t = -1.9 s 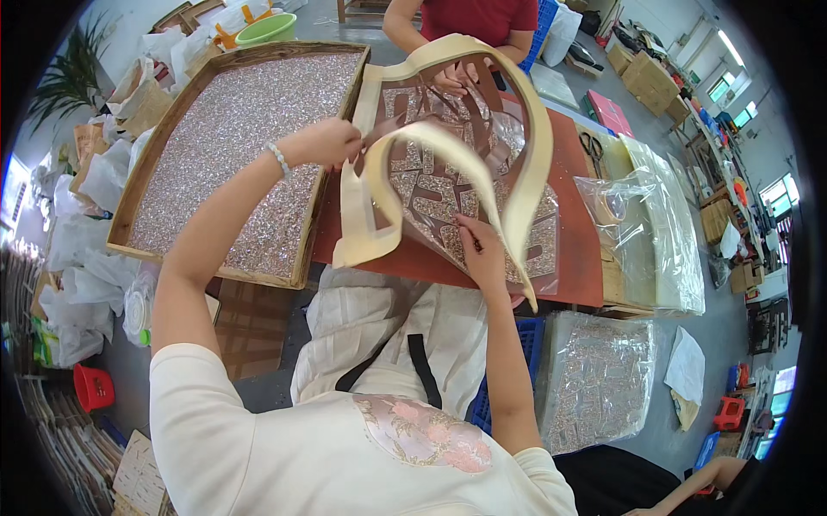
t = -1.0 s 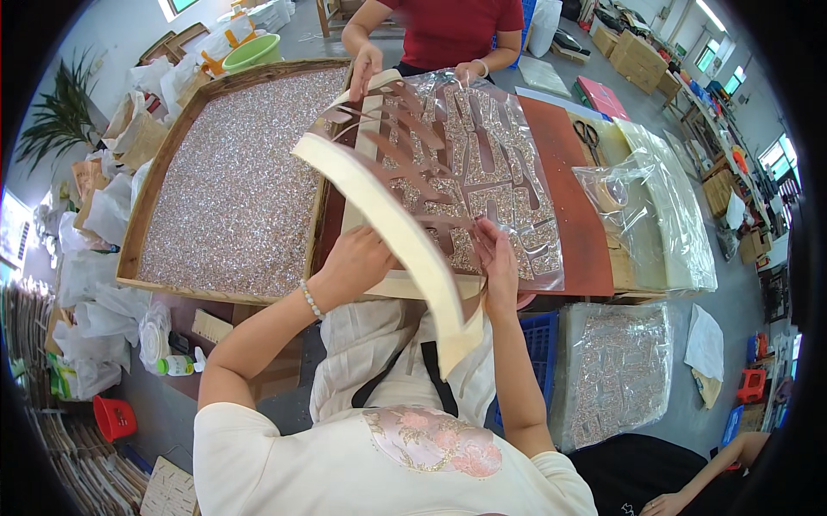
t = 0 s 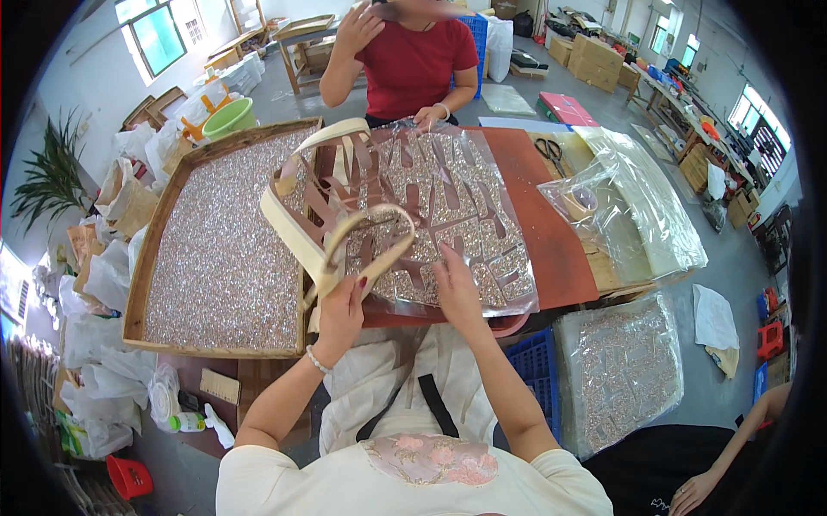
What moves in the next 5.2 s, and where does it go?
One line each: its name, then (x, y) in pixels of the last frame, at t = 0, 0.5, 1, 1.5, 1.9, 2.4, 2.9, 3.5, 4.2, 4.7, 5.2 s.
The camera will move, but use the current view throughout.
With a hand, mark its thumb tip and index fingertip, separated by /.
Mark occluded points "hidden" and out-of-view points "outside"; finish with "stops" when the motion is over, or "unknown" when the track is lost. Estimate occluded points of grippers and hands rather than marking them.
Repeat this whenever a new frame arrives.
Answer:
brown cut-out stencil with cream border: (336, 206) (277, 188) (309, 191) (286, 211) (300, 188) (304, 190) (297, 186) stops
left hand: (360, 284)/(359, 285) (211, 188)/(224, 190) (245, 200)/(240, 178) (352, 238)/(354, 226) (369, 212)/(373, 207) (368, 213)/(369, 208) (371, 216)/(365, 208) (367, 215)/(377, 193) (369, 217)/(383, 200) stops
right hand: (444, 262)/(446, 246) (431, 284)/(441, 258) (437, 287)/(444, 261) unknown

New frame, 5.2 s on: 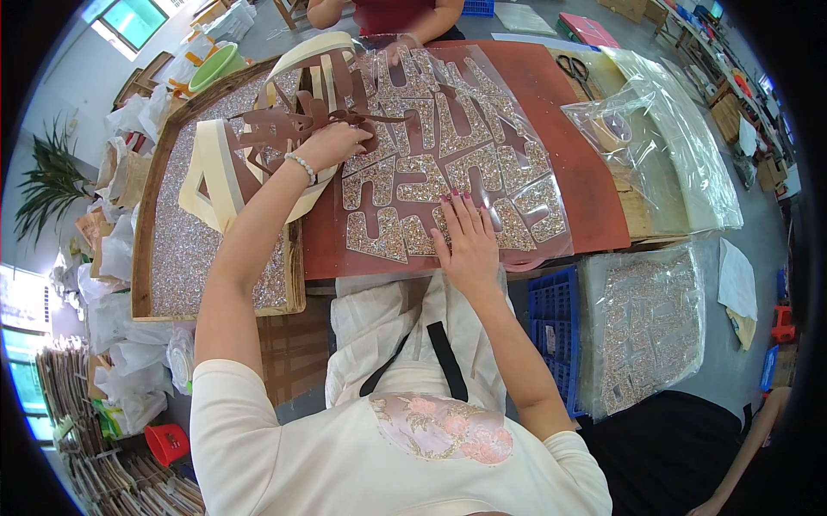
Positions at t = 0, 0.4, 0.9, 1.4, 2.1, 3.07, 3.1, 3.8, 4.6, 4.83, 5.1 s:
brown cut-out stencil with cream border: (274, 129) (275, 124) (276, 137) (276, 151) (246, 151) (246, 162) (241, 166) (193, 107) (196, 175) (201, 176) (206, 184)
left hand: (361, 150)/(369, 137) (363, 145)/(369, 130) (364, 160)/(371, 146) (370, 153)/(366, 147) (268, 82)/(265, 88) (319, 146)/(308, 122) (323, 156)/(311, 129) (207, 33)/(209, 34) (202, 179)/(191, 153) (225, 205)/(211, 176) (242, 226)/(235, 206)

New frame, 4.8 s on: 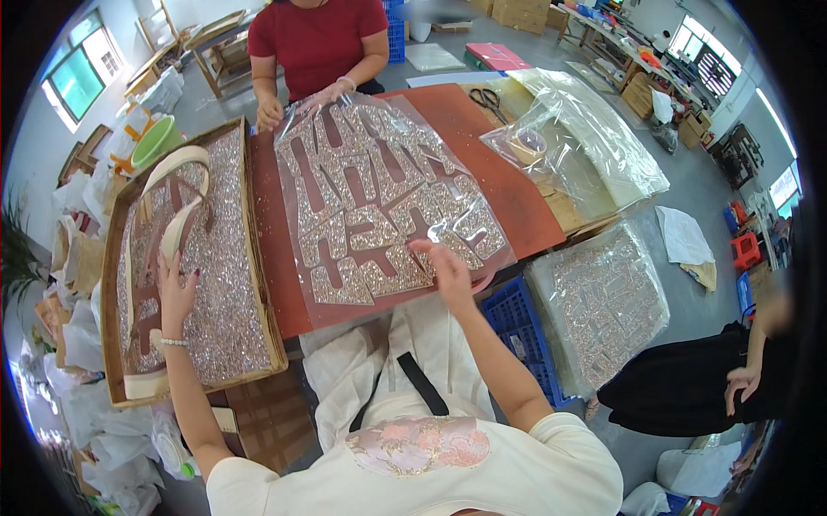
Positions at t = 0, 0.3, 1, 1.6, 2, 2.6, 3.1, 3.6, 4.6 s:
left hand: (194, 277)/(177, 249) (217, 295)/(207, 276) (235, 291)/(232, 291) (470, 239)/(467, 236) (501, 240)/(496, 237) (492, 253)/(491, 241) (491, 273)/(489, 257) (402, 270)/(400, 264) (255, 315)/(252, 315)
right hand: (435, 255)/(423, 240) (514, 245)/(492, 231) (513, 283)/(501, 281) (515, 283)/(506, 279) (525, 281)/(515, 278) (514, 281)/(504, 278) (507, 285)/(497, 284) (480, 299)/(474, 290) (450, 291)/(442, 286)

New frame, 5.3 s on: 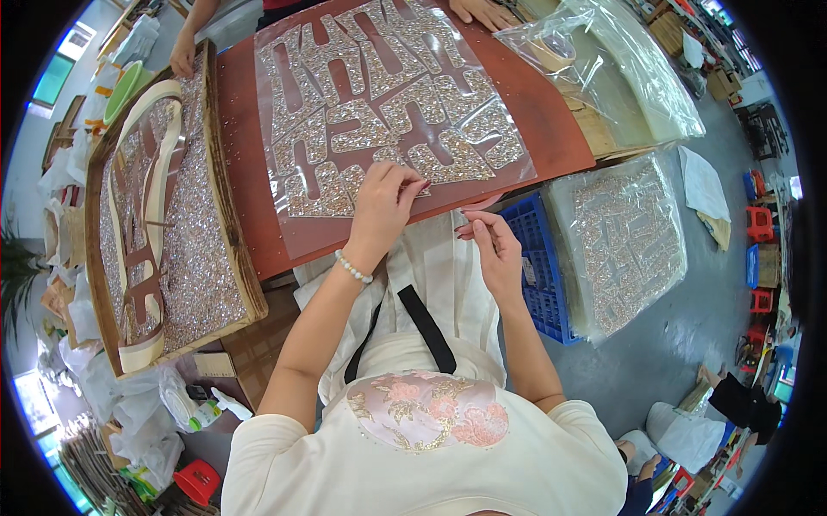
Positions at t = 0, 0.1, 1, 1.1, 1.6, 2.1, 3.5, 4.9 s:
left hand: (417, 185)/(412, 183) (432, 176)/(428, 173) (390, 174)/(385, 172) (370, 181)/(367, 179) (413, 201)/(412, 192) (399, 205)/(403, 190) (231, 224)/(225, 226) (370, 206)/(366, 198)
right hand: (477, 223)/(467, 215) (486, 224)/(476, 216) (460, 204)/(446, 177) (459, 207)/(437, 179) (461, 213)/(457, 189) (440, 215)/(436, 199) (442, 197)/(443, 197) (408, 203)/(418, 200)

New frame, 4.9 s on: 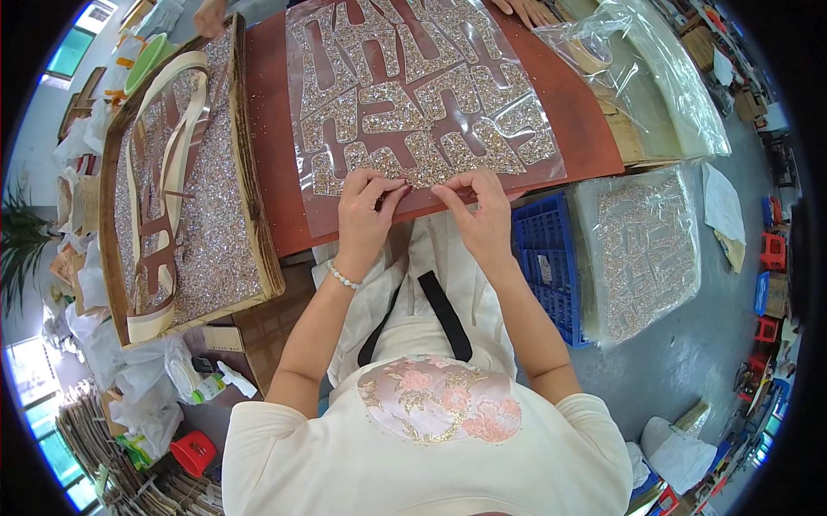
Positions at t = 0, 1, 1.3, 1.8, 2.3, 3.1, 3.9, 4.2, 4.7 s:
left hand: (400, 189)/(397, 181) (233, 252)/(224, 250) (232, 253)/(229, 254) (284, 217)/(281, 215) (387, 196)/(380, 192) (413, 194)/(407, 187) (230, 260)/(221, 258) (219, 251)/(216, 250) (213, 241)/(205, 247)
right hand: (440, 189)/(450, 187) (394, 188)/(412, 169) (397, 186)/(414, 174) (400, 185)/(415, 172) (464, 182)/(467, 176) (444, 194)/(434, 174) (449, 205)/(426, 180) (452, 193)/(450, 176) (440, 179)/(446, 173)

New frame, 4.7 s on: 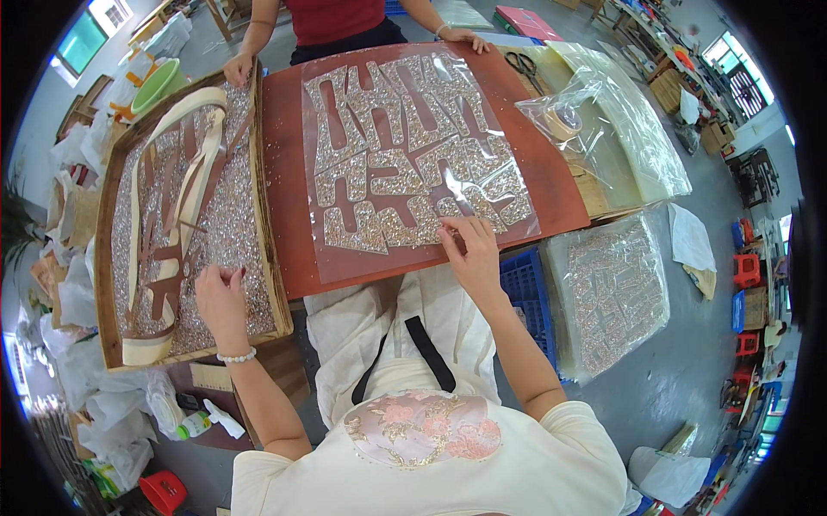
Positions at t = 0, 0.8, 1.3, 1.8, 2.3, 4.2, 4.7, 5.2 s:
clear plastic film: (572, 129) (572, 129) (572, 129) (587, 133) (622, 119) (588, 149) (580, 138) (554, 119)
left hand: (234, 274)/(226, 279) (213, 283)/(207, 301) (196, 328)/(189, 333) (170, 343)/(168, 355) (277, 193)/(267, 196) (567, 127)/(552, 86) (548, 90)/(544, 83) (513, 82)/(523, 82)
right hand: (445, 234)/(449, 229) (570, 185)/(571, 181) (665, 158)/(678, 176) (660, 169)/(667, 175) (662, 81)/(667, 71) (627, 119)/(632, 114) (624, 145)/(631, 138) (615, 133)/(623, 128)

